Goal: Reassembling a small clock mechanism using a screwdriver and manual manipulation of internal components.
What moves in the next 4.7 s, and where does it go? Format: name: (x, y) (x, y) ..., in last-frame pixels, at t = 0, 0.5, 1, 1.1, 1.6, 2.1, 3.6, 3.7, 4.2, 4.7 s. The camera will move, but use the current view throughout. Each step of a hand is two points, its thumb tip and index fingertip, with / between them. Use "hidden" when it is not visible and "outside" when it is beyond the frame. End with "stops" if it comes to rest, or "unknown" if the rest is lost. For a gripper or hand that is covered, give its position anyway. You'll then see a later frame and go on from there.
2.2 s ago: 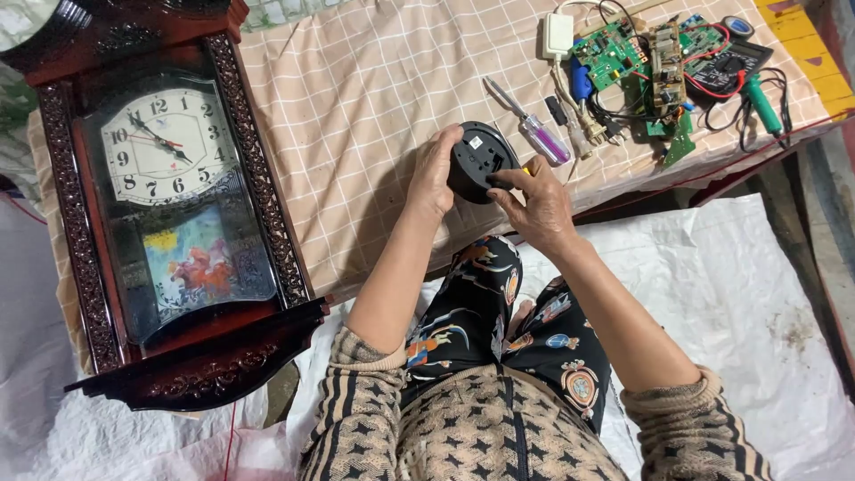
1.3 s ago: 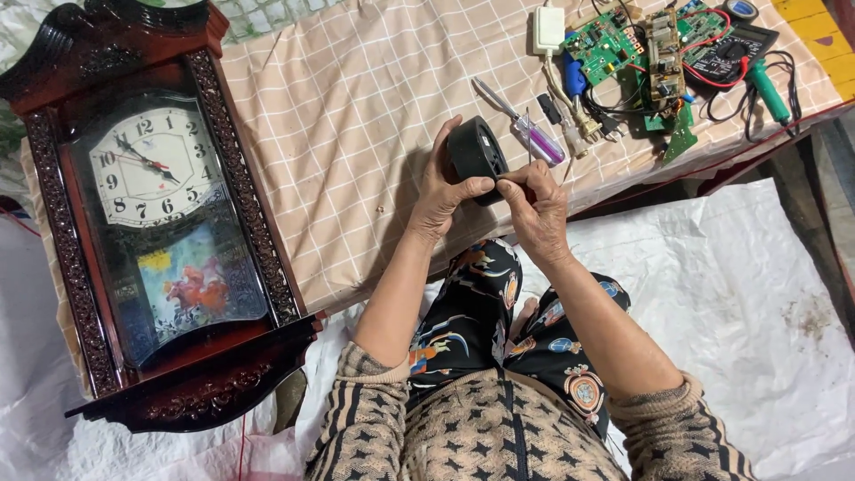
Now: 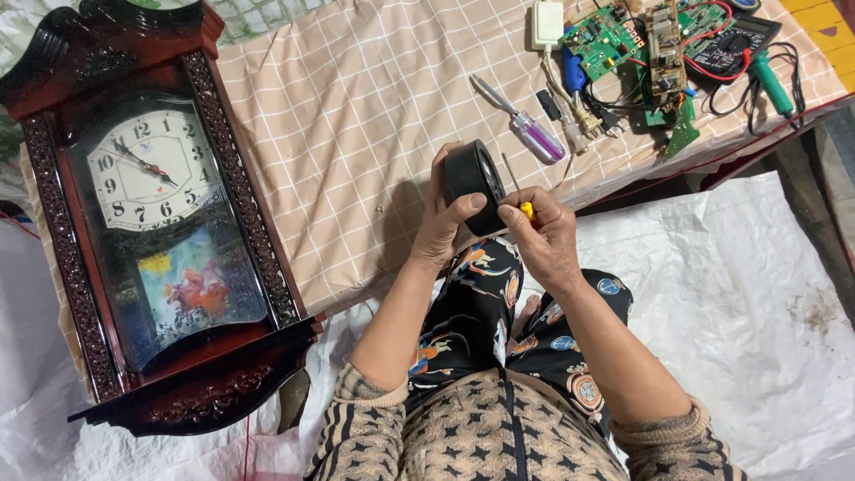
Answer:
small round black clock: (474, 187) (479, 189) (473, 186) (471, 186) (472, 185) (472, 189) (462, 156) stops
yellow-handled screwdriver: (522, 202) (519, 219) (516, 202) (520, 200) (509, 199) (507, 206) hidden hidden hidden (475, 168)
left hand: (484, 196)/(458, 143) (483, 205)/(460, 145) (483, 222)/(452, 140) (485, 225)/(441, 134) (494, 230)/(450, 142) (495, 238)/(456, 147) (491, 194)/(436, 125) (490, 191)/(432, 125) (484, 189)/(433, 121) (492, 185)/(430, 122)
right hand: (503, 208)/(501, 207) (499, 214)/(499, 212) (518, 213)/(508, 192) (522, 208)/(513, 191) (517, 205)/(504, 197) (518, 211)/(505, 206) (470, 175)/(471, 157) (469, 164)/(482, 147) (471, 173)/(464, 177) (473, 158)/(496, 162)

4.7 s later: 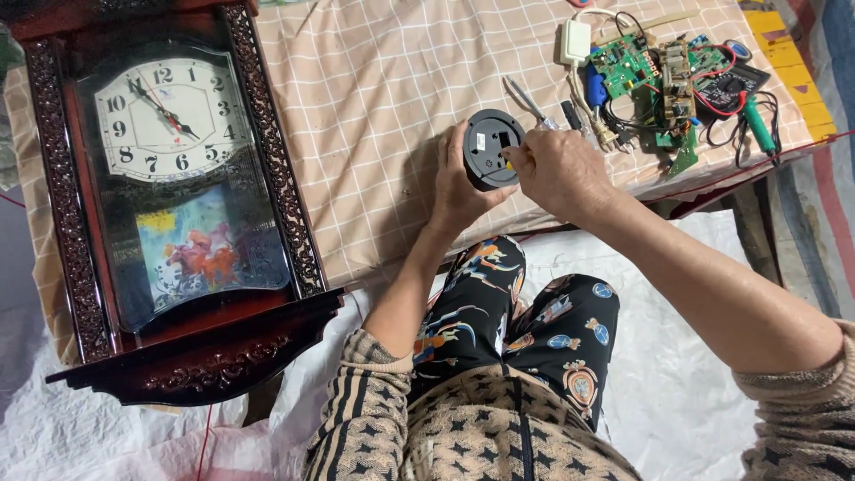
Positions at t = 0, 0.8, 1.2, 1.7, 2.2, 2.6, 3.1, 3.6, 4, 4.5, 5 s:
yellow-handled screwdriver: (509, 164) (517, 145) (502, 149) (510, 145) (509, 146) (507, 149) (511, 142) (507, 147) (493, 152) hidden hidden
left hand: (516, 185)/(467, 117) (517, 184)/(467, 117) (511, 184)/(466, 115) (513, 179)/(468, 114) (502, 177)/(463, 118) (478, 177)/(506, 114) (503, 159)/(508, 158) (500, 166)/(506, 159) (502, 166)/(498, 156) (517, 186)/(498, 144) (481, 177)/(489, 154)
right hand: (511, 154)/(529, 162) (504, 151)/(511, 134) (501, 156)/(495, 134) (496, 152)/(496, 142) (509, 157)/(505, 138) (509, 158)/(500, 135) (503, 149)/(503, 141) (499, 160)/(499, 135) (491, 158)/(491, 153) (498, 155)/(501, 152) (493, 176)/(486, 176)

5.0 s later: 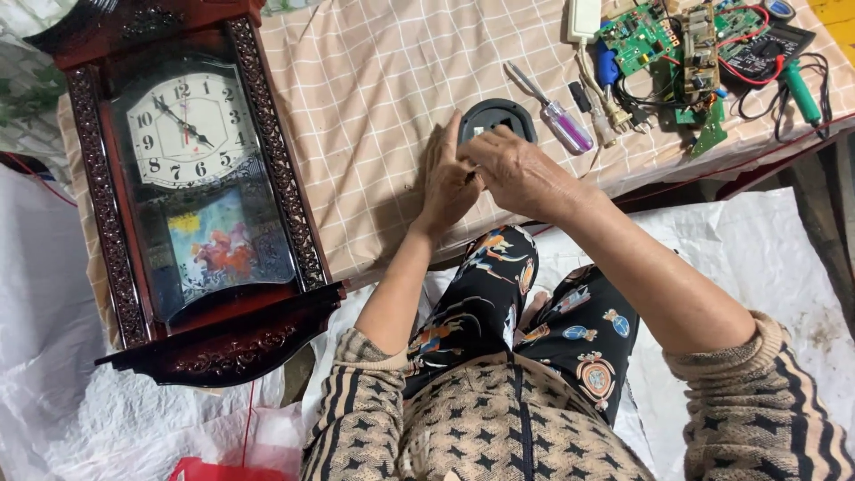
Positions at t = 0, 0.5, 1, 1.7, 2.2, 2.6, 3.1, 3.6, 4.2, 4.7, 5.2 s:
yellow-handled screwdriver: hidden hidden (488, 156) (489, 145) (482, 155) (472, 134) (485, 152) (474, 155) (485, 149) (570, 137) (604, 167)
left hand: (478, 171)/(486, 148) (498, 164)/(492, 147) (491, 156)/(495, 149) (489, 155)/(494, 138) (494, 163)/(495, 151) (487, 163)/(490, 134) (493, 157)/(485, 123) (488, 161)/(490, 156) (488, 163)/(492, 146) (511, 196)/(469, 109) (516, 187)/(489, 105)
right hand: (481, 170)/(473, 170) (488, 144)/(494, 152) (508, 140)/(517, 148) (498, 143)/(514, 144) (485, 147)/(504, 156) (489, 163)/(486, 169) (490, 142)/(504, 154) (479, 148)/(500, 145) (499, 144)/(491, 145) (576, 138)/(573, 130) (628, 173)/(622, 162)

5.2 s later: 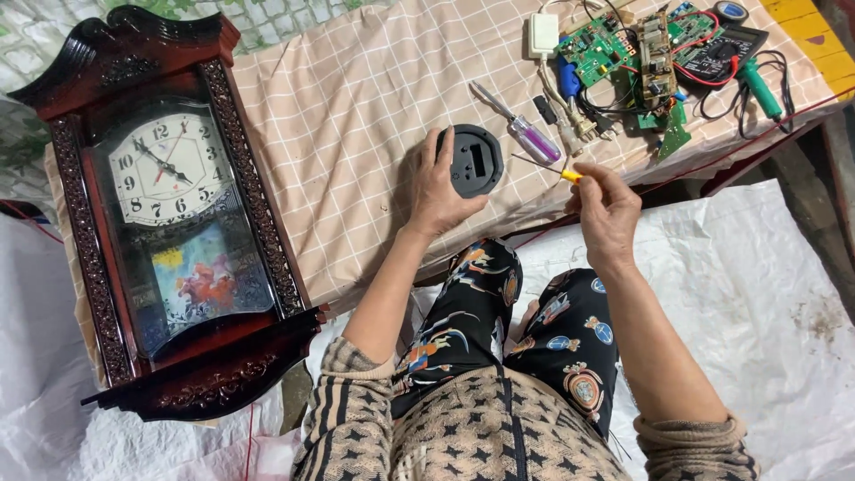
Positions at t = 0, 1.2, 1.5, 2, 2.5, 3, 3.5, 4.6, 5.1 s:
small round black clock: (469, 160) (454, 171) (449, 170) (446, 172) (451, 166) (456, 160) (452, 159) (456, 153) (452, 146)
yellow-handled screwdriver: (564, 174) (459, 164) (450, 162) hidden hidden hidden hidden (418, 146) (427, 137)
left hand: (486, 199)/(451, 123) (472, 210)/(407, 131) (466, 201)/(400, 137) (480, 191)/(396, 142) (470, 205)/(423, 130) (430, 175)/(434, 161) (432, 167)/(435, 156) (462, 196)/(432, 129) (459, 179)/(409, 117)
right hand: (587, 178)/(580, 168) (468, 167)/(460, 158) (456, 168)/(452, 158) (428, 154)/(418, 164) (424, 160)/(426, 151) (424, 162)/(415, 163) (422, 149)/(425, 140) (412, 157)/(413, 150) (426, 150)/(424, 142)

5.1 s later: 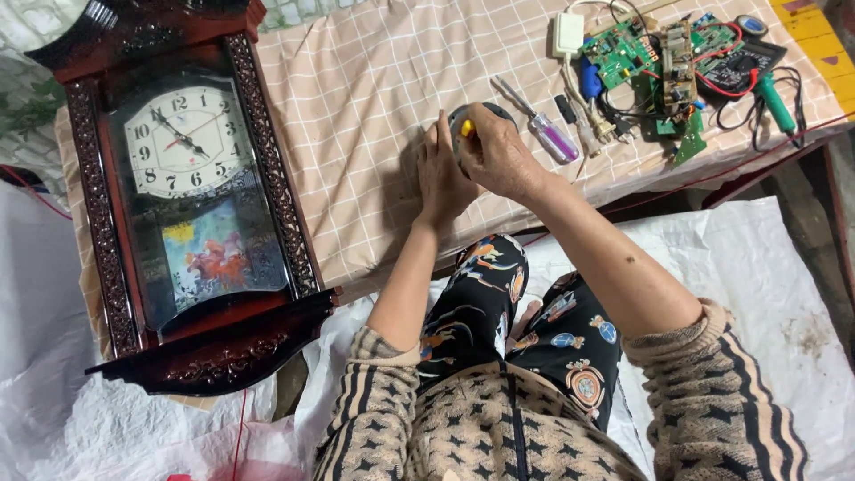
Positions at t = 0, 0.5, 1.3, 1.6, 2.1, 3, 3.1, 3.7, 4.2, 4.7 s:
left hand: (486, 176)/(443, 111) (467, 168)/(471, 168) (471, 159)/(470, 161) (471, 152)/(469, 157) (471, 160)/(466, 157) (473, 151)/(473, 139) (472, 151)/(469, 145) (476, 154)/(466, 141) (477, 155)/(473, 143) (475, 155)/(472, 146)
right hand: (464, 143)/(462, 135) (470, 152)/(462, 148) (462, 152)/(462, 146) (462, 139)/(465, 122) (463, 149)/(459, 135) (478, 139)/(455, 129) (469, 137)/(470, 119) (467, 143)/(463, 117) (474, 141)/(472, 122) (470, 138)/(463, 143)

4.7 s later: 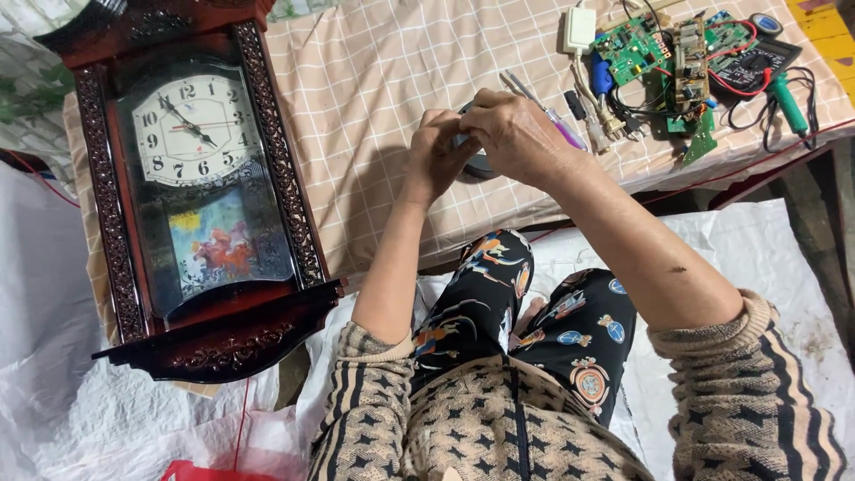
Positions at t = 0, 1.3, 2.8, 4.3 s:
left hand: (481, 145)/(478, 135) (488, 140)/(478, 132) (481, 144)/(483, 134) (489, 183)/(456, 102)
right hand: (477, 127)/(470, 132) (485, 131)/(463, 120) (479, 129)/(483, 107) (485, 145)/(485, 132)

